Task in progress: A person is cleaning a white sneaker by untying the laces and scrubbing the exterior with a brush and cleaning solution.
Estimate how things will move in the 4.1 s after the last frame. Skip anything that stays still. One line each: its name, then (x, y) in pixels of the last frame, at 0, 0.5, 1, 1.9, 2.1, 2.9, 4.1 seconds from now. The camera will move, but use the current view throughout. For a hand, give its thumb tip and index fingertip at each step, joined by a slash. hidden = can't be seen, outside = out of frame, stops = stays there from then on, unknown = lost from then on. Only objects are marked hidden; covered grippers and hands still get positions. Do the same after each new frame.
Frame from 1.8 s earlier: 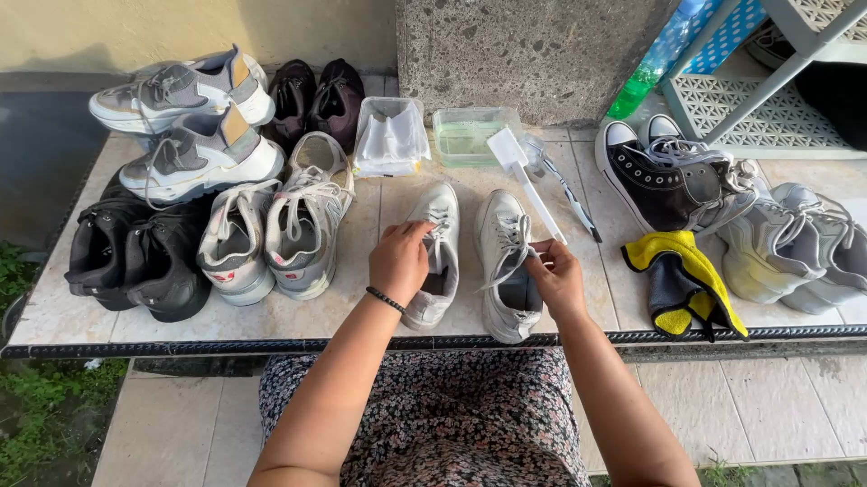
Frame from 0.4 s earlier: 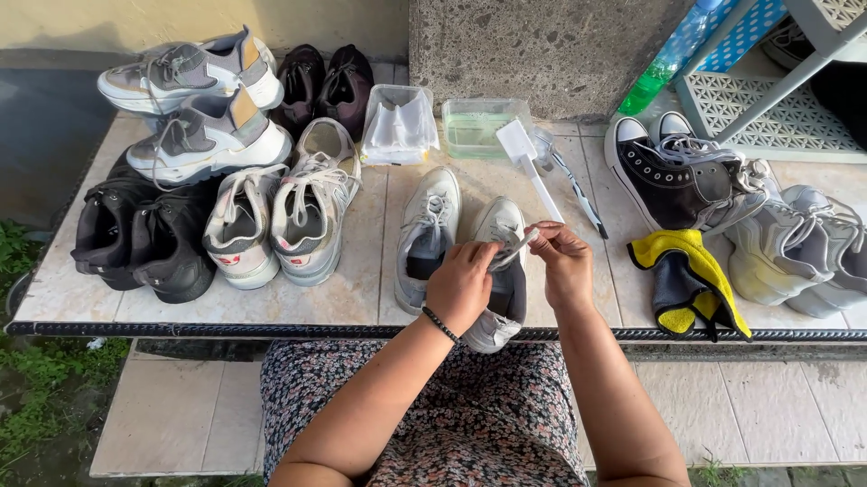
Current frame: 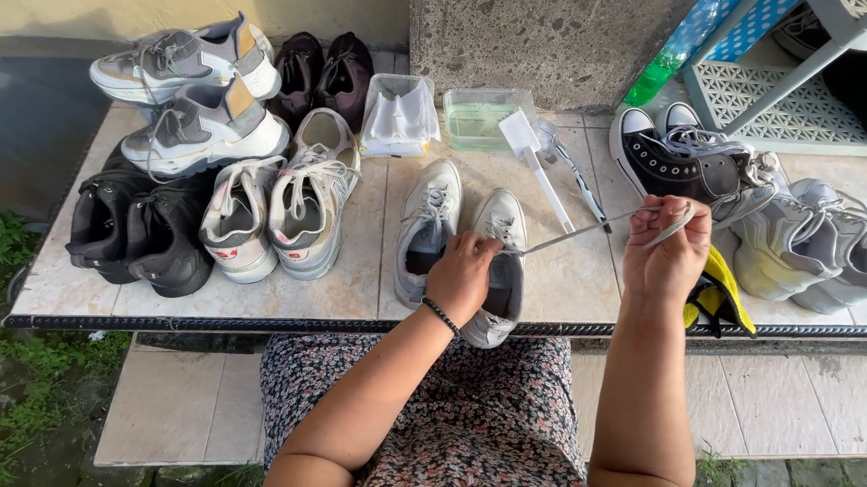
white sneaker: (496, 268) (496, 266) (493, 268) (494, 268) (494, 268) (500, 248) (510, 237)
left hand: (483, 265)/(492, 251) (505, 247)/(500, 244) (495, 224)/(497, 227) (381, 182)/(372, 177) (470, 246)/(454, 223) (495, 251)/(487, 258) (496, 243)/(480, 258)
right hand: (683, 202)/(676, 206) (499, 269)/(511, 247) (540, 247)/(536, 236) (624, 220)/(635, 214) (538, 241)/(552, 232) (510, 243)/(510, 247) (504, 253)/(518, 249)

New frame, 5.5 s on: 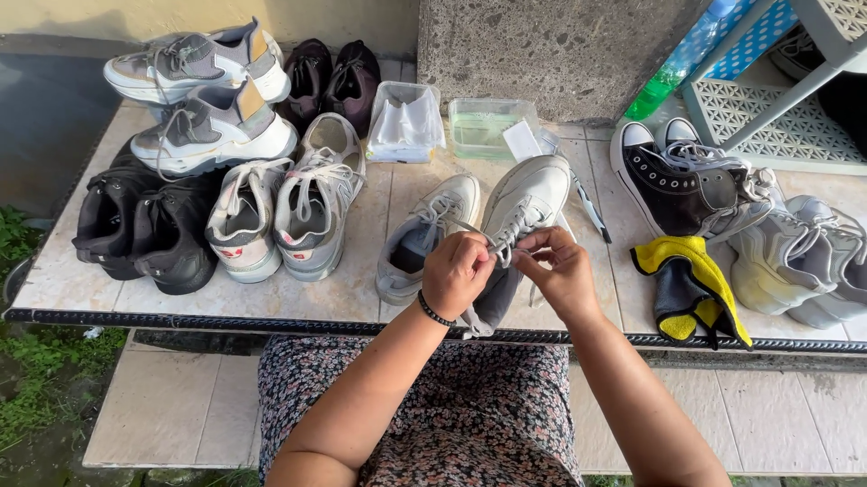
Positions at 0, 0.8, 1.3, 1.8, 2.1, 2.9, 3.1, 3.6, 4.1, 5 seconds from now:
white sneaker: (512, 237) (505, 241) (503, 261) (502, 259) (507, 265) (513, 267) stops
white sneaker: (427, 238) (427, 238) (427, 238) (427, 238) (427, 238) (427, 238) (429, 238) (447, 245) (452, 243) (455, 245)
left hand: (489, 245)/(478, 264) (468, 241)/(455, 251) (511, 245)/(505, 248) (495, 237)/(494, 239) (503, 250)/(504, 236) (481, 223)/(472, 213) (417, 233)/(409, 204) (437, 240)/(444, 232) (439, 244)/(444, 237) (445, 242)/(451, 240)
right hand: (507, 259)/(521, 248) (543, 269)/(553, 240) (499, 290)/(514, 254) (526, 249)/(520, 235) (515, 251)/(516, 234) (525, 228)/(521, 226) (522, 248)/(517, 235) (468, 217)/(468, 211) (494, 213)/(494, 191) (492, 231)/(485, 200)

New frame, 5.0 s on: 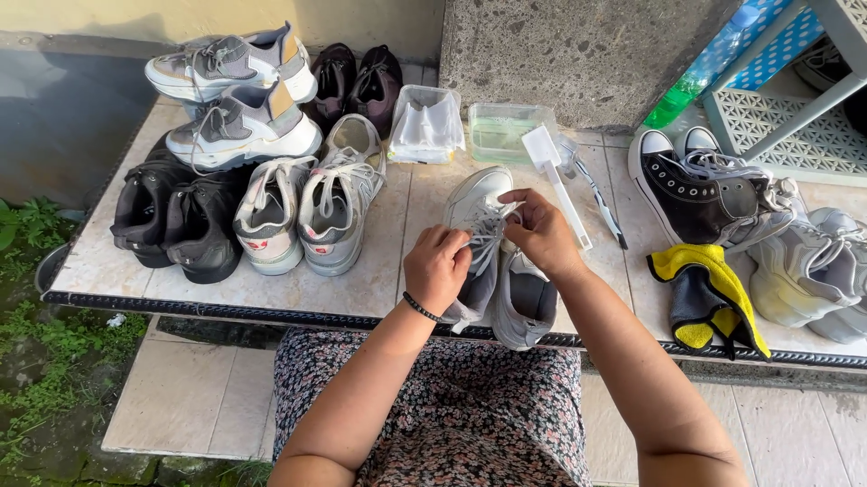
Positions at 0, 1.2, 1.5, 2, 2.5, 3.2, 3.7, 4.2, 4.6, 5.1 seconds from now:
white sneaker: (473, 245) (464, 252) (461, 254) (463, 251) (461, 250) (461, 251) (463, 249) (459, 244) (433, 240) (428, 240)
left hand: (461, 243)/(468, 241) (469, 221)/(471, 216) (412, 181)/(421, 172) (460, 259)/(447, 230) (451, 251)/(446, 230) (448, 246)/(442, 225) (446, 242)/(439, 221) (432, 236)/(427, 218) (413, 230)/(405, 213) (500, 265)/(497, 244)
right hand: (508, 234)/(502, 202) (478, 247)/(480, 208) (544, 196)/(546, 205) (466, 250)/(476, 227) (475, 226)/(473, 223) (474, 235)/(471, 228) (487, 219)/(472, 216) (492, 247)/(488, 216) (534, 271)/(542, 227) (553, 262)/(545, 238)

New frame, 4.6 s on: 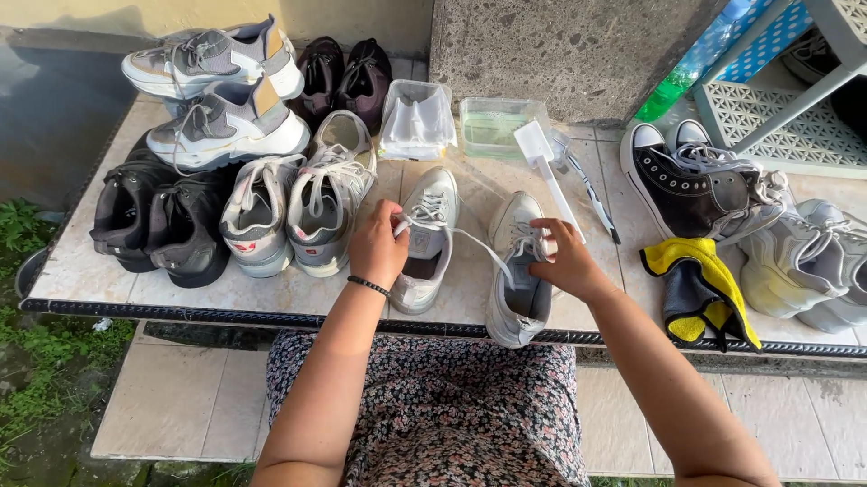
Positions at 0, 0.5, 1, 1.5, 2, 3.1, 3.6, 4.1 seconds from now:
white sneaker: (519, 268) (514, 265) (508, 265) (505, 264) (503, 258) (497, 237) (498, 231) (484, 197)
white scrub brush: (547, 174) (547, 174) (547, 174) (547, 174) (547, 174) (545, 175) (571, 137) (536, 269)
left hand: (405, 231)/(397, 213) (493, 264)/(490, 243) (496, 263)/(500, 249) (510, 260)/(513, 249) (525, 256)/(513, 256) (485, 225)/(493, 226) (479, 219)/(493, 223) (443, 200)/(470, 191)
right hand: (527, 270)/(534, 225) (545, 260)/(537, 237) (526, 254)/(529, 241) (525, 250)/(530, 240) (521, 236)/(521, 238) (549, 213)/(569, 188) (571, 173)/(583, 156) (560, 307)/(558, 282)

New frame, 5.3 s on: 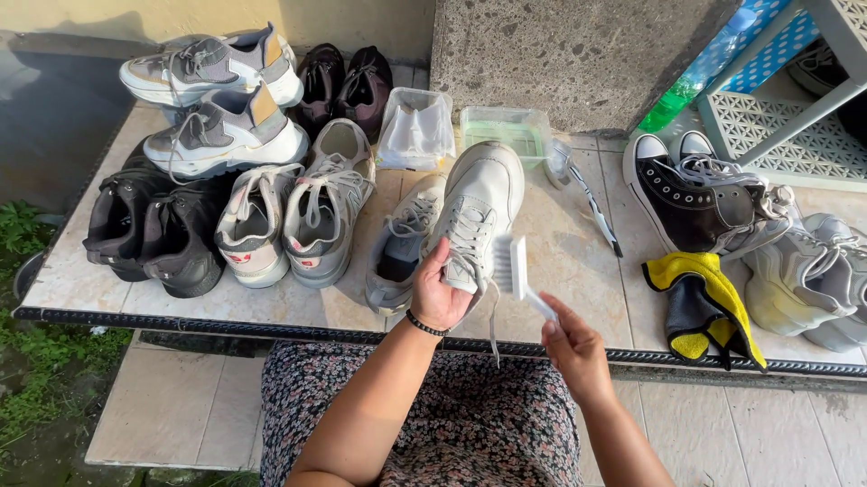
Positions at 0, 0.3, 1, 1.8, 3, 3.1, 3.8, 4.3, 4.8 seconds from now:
white sneaker: (475, 225) (484, 230) (492, 232) (493, 245) (508, 244) (505, 242) (502, 235) (487, 227) (479, 230)
white scrub brush: (532, 295) (582, 244) (583, 272) (583, 221) (551, 326) (574, 310) (579, 310) (531, 329) (521, 251)
left hand: (443, 238)/(474, 234) (452, 247)/(482, 241) (452, 247)/(479, 231) (449, 255)/(469, 241) (471, 257)/(498, 251) (469, 256)/(497, 255) (469, 248)/(487, 239) (450, 240)/(477, 227) (448, 243)/(472, 234)
right hand: (547, 328)/(543, 297) (605, 285)/(602, 255) (606, 305)/(597, 275) (602, 254)/(602, 223) (580, 356)/(567, 329) (603, 342)/(590, 312) (607, 334)/(593, 311) (558, 355)/(544, 329) (549, 279)/(538, 258)

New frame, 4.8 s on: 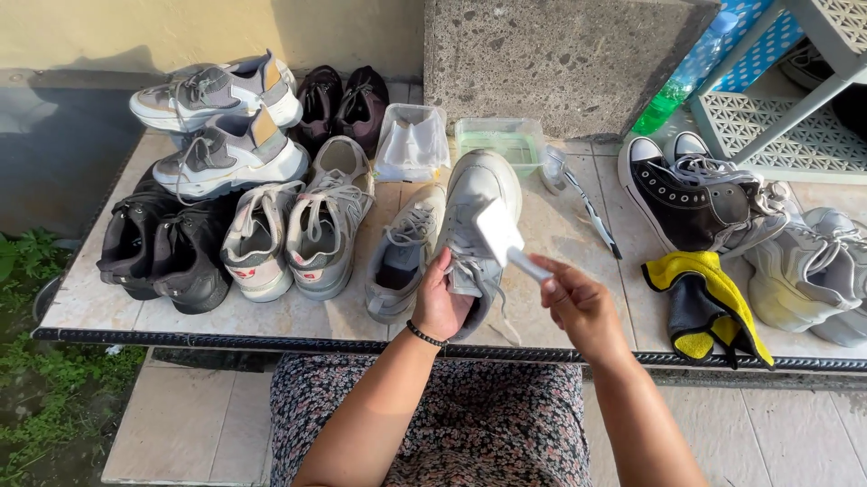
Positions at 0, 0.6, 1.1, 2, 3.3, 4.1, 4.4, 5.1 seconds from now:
white sneaker: (477, 237) (477, 236) (471, 207) (471, 214) (472, 203) (473, 226) (489, 225) (510, 267)
white scrub brush: (516, 256) (566, 251) (530, 336) (567, 318) (536, 337) (569, 325) (544, 276) (603, 277)
left hand: (447, 251)/(470, 241) (469, 264)/(471, 271) (453, 246)/(468, 240) (443, 248)/(462, 228) (444, 236)/(466, 220) (446, 243)/(480, 231) (491, 253)/(502, 242) (462, 233)/(485, 252)
right hand: (546, 282)/(535, 262) (590, 279)/(582, 255) (554, 365)/(544, 337) (594, 343)/(580, 319) (569, 361)/(556, 340) (595, 354)/(582, 327) (579, 308)/(566, 280) (551, 316)/(570, 290)

